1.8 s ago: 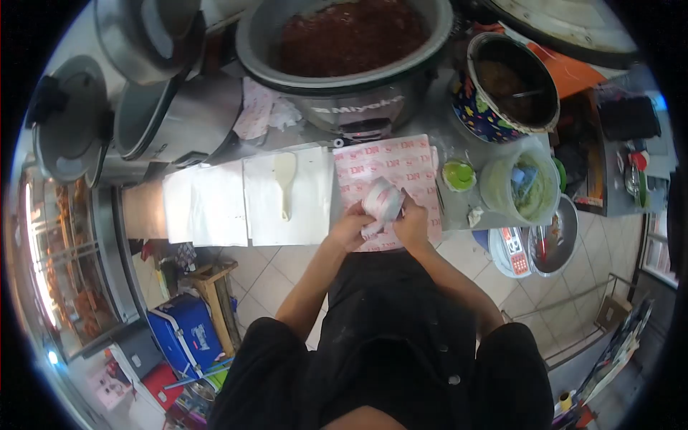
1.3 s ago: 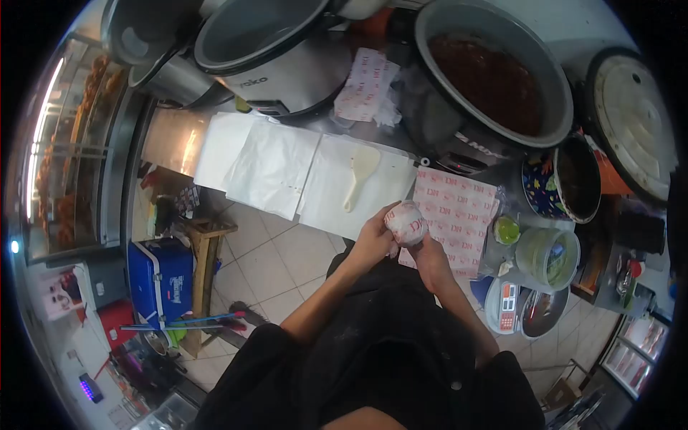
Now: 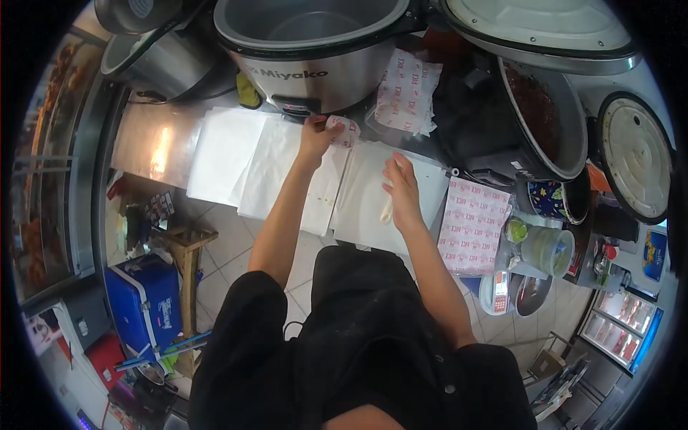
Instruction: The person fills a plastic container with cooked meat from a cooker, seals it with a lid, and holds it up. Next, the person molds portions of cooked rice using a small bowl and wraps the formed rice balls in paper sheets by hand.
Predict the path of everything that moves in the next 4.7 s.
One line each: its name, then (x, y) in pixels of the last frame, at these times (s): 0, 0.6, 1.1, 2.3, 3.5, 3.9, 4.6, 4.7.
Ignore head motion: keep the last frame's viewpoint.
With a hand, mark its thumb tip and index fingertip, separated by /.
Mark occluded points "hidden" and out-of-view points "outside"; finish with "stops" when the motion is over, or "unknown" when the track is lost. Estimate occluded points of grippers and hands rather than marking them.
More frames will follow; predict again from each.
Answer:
yellow-green cleaning cloth: (248, 91) (245, 88) (214, 93) (322, 192) (334, 223) (324, 213) (306, 198) (307, 189)
stack of white sheets: (292, 175) (292, 175) (292, 175) (292, 175) (292, 175) (292, 175) (290, 189) (289, 189)
left hand: (343, 126)/(326, 118) (272, 107)/(261, 97) (209, 96)/(204, 85) (266, 209)/(280, 164) (364, 176)/(361, 167) (366, 173)/(364, 163) (317, 142)/(323, 134) (297, 154)/(301, 146)
right hand: (394, 164)/(394, 157) (393, 216)/(390, 212) (350, 193)/(357, 170) (324, 199)/(315, 194) (336, 219)/(331, 207) (331, 210)/(321, 193) (314, 196)/(311, 178) (316, 188)/(314, 170)

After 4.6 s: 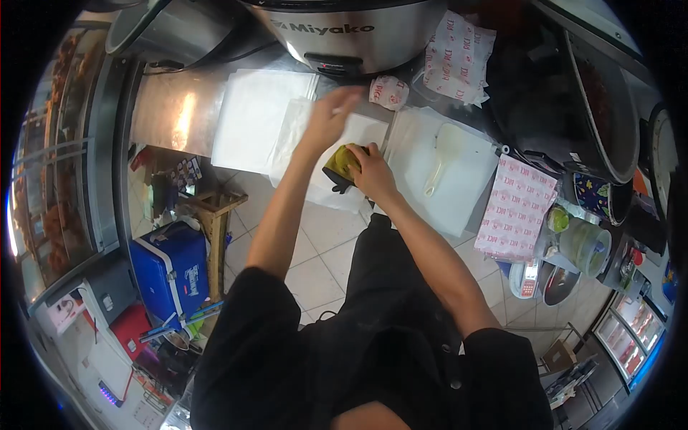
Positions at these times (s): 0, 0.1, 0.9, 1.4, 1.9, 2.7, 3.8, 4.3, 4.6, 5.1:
paper-wrapped rice ball: (389, 92) (389, 92) (389, 92) (389, 92) (389, 92) (389, 92) (384, 90) (359, 106) (327, 148) (343, 170)
yellow-green cleaning cloth: (343, 164) (344, 155) (346, 232) (381, 183) (371, 141) hidden (259, 42) stops
stack of white sheets: (326, 156) (326, 156) (333, 149) (338, 147) (321, 155) (322, 156) (326, 150) (323, 147) stops
left hand: (360, 107)/(366, 98) (336, 119)/(340, 110) (342, 152)/(343, 121) (356, 155)/(356, 133) (327, 183)/(317, 185) (311, 185)/(307, 182) (330, 189)/(306, 185) (323, 189)/(291, 188) (324, 155)/(318, 144) (341, 173)/(330, 159)
right hand: (353, 166)/(350, 146) (356, 156)/(354, 136) (361, 232)/(352, 213) (395, 197)/(386, 180) (384, 151)/(380, 122) (342, 185)/(342, 158) (388, 104)/(397, 73) (358, 122)/(370, 91) (331, 167)/(333, 131) (352, 175)/(349, 157)

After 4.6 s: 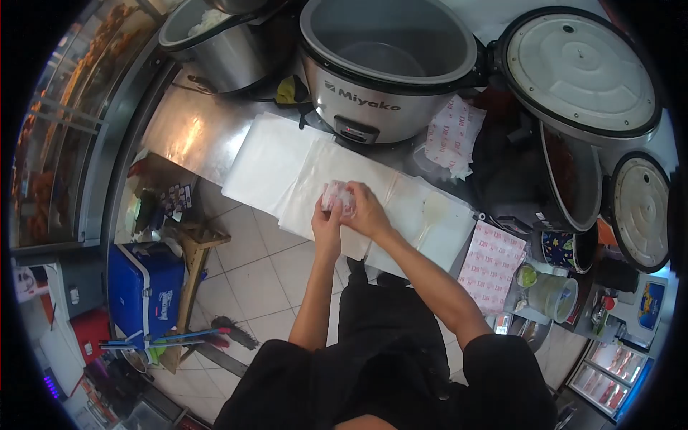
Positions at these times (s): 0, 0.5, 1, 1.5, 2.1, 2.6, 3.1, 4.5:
paper-wrapped rice ball: (339, 199) (349, 220) (362, 185) (367, 171) (375, 165) (365, 163) stops
stack of white sheets: (334, 192) (334, 192) (334, 192) (331, 194) (287, 173) (277, 166) (277, 166) hidden
stack of white sheets: (423, 232) (423, 232) (423, 232) (423, 232) (423, 232) (423, 232) (427, 234) (276, 162)
left hand: (337, 204)/(331, 195) (350, 222)/(339, 210) (303, 197)/(283, 181) (305, 193)/(293, 180) (258, 169)/(253, 165) (336, 216)/(335, 205) (411, 238)/(398, 234) (255, 152)/(247, 138)
right hand: (340, 215)/(348, 185) (358, 224)/(355, 210) (368, 188)/(370, 182) (377, 168)/(379, 170) (386, 168)/(384, 164) (421, 226)/(434, 226) (428, 232)/(433, 230) (361, 171)/(369, 148)

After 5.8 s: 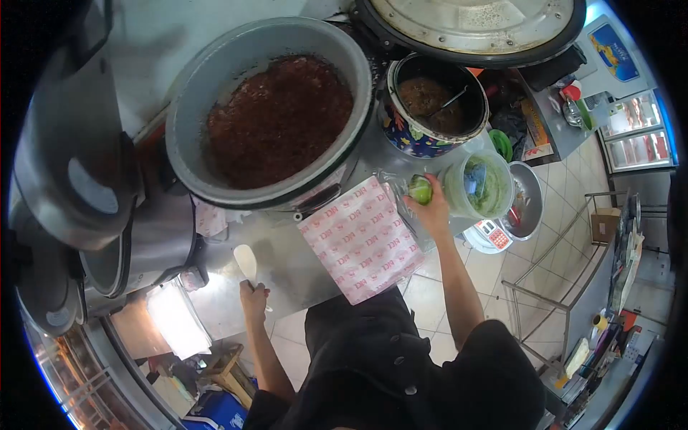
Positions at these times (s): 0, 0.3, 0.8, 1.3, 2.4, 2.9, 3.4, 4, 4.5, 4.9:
molded portion of red rice: hidden hidden hidden hidden (265, 57) hidden hidden hidden (249, 41) (393, 199)
white rice paddle: (247, 264) (298, 245) (215, 253) (239, 232) (218, 93) (273, 65) (258, 70) (243, 82) (204, 115) (244, 263)
small green bowl: (419, 190) (407, 206) (244, 57) (248, 127) (265, 67) (291, 66) (272, 66) (263, 90) (263, 49) (398, 209)
left hand: (262, 283)/(257, 283) (328, 258)/(328, 259) (252, 237)/(240, 228) (262, 213)/(228, 207) (220, 151)/(207, 121) (266, 92)/(270, 71) (248, 98)/(256, 76) (241, 111)/(243, 91) (201, 155)/(196, 150) (255, 285)/(248, 279)
right hand: (410, 199)/(426, 176) (435, 201)/(403, 191) (241, 81)/(249, 49) (254, 138)/(238, 119) (257, 33)/(234, 59) (269, 30)/(270, 40) (242, 42)/(251, 43) (240, 53)/(239, 60) (273, 11)/(242, 39) (415, 179)/(370, 191)

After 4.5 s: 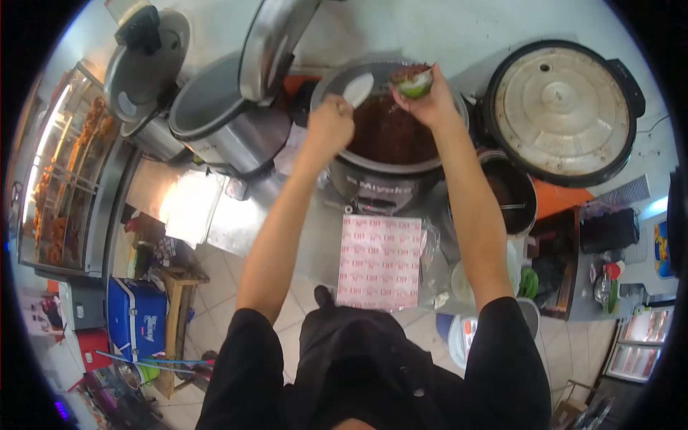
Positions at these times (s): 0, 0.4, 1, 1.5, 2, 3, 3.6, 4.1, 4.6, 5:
pink printed paper rice wrapper: (380, 261) (380, 261) (380, 261) (377, 261) (374, 270) (380, 270) (379, 268) (381, 266) (384, 275) (382, 273)
molded portion of red rice: (410, 73) (425, 234) (397, 253) (381, 263) (381, 263) (381, 263) (381, 263) (381, 263) hidden hidden
white rice paddle: (357, 91) (288, 206) (293, 219) stops
small green bowl: (415, 84) (425, 242) (382, 261) (406, 261) (438, 268) stops
left hand: (346, 107)/(343, 104) (286, 222)/(285, 215) (352, 302)/(358, 286) (351, 297)/(351, 296) (350, 290)/(352, 286) (333, 270)/(336, 279) (352, 241)/(349, 235) (380, 254)/(384, 246) (378, 285)/(387, 272) (366, 287)/(373, 277)
right hand: (435, 67)/(408, 69) (449, 222)/(415, 211) (366, 272)/(374, 251) (392, 266)/(410, 249) (395, 300)/(396, 282) (372, 296)/(381, 277) (370, 297)/(381, 276) (370, 296)/(381, 274) (385, 295)/(388, 283) (400, 289)/(396, 279)

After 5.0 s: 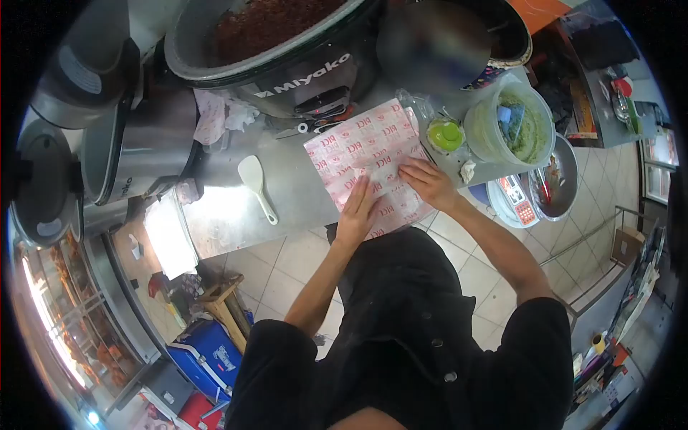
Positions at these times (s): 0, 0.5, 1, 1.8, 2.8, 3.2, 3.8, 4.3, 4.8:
pink printed paper rice wrapper: (382, 176) (378, 170) (381, 174) (277, 222) (196, 214) stops
white rice paddle: (253, 178) (253, 178) (253, 178) (253, 178) (253, 178) (253, 178) (227, 158) (244, 125) (255, 107)
small green bowl: (445, 135) (445, 135) (445, 135) (445, 135) (445, 135) (445, 136) (419, 18) (260, 21) (314, 56)
left hand: (374, 203)/(374, 187) (354, 185)/(351, 172) (356, 179)/(351, 166) (290, 229)/(290, 212) (184, 215)/(179, 212) (196, 208)/(180, 207) (257, 151)/(245, 149) (271, 102)/(239, 102) (263, 103)/(238, 95)
right hand: (414, 183)/(403, 174) (399, 159)/(388, 146) (401, 186)/(395, 159) (263, 238)/(262, 209) (194, 202)/(201, 191) (413, 143)/(436, 126) outside (266, 24)/(256, 8) (300, 58)/(308, 55)

